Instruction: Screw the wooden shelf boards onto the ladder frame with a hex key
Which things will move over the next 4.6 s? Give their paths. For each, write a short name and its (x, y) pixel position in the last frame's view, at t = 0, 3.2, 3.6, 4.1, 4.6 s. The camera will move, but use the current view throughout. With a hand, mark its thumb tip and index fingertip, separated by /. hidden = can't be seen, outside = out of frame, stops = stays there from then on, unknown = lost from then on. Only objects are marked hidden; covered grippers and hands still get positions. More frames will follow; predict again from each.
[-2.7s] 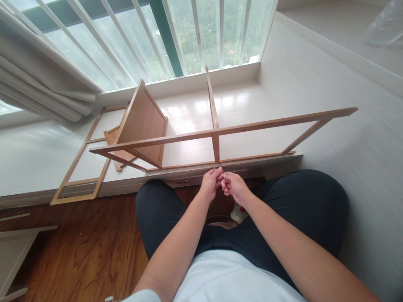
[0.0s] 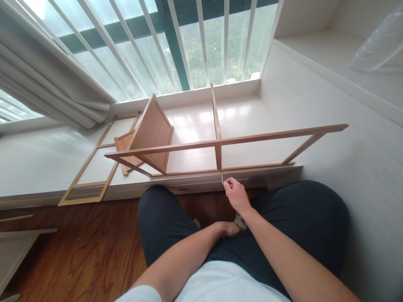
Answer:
right hand: (226, 183)/(225, 188) (258, 200)/(269, 216) (227, 175)/(233, 187) (221, 180)/(229, 189) (221, 182)/(226, 190)

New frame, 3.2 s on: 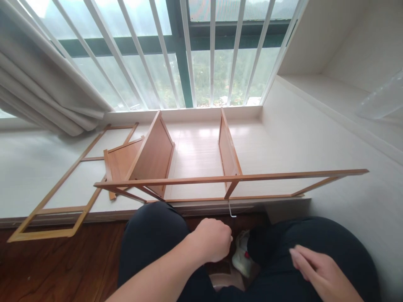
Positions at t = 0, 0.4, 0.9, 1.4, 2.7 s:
left hand: (233, 239)/(226, 247) (222, 220)/(220, 229) (225, 218)/(230, 217) (229, 212)/(230, 220) (233, 208)/(234, 210)
right hand: (281, 245)/(293, 266) (239, 207)/(244, 220) (231, 212)/(240, 223) (231, 214)/(236, 224) (232, 213)/(237, 221)

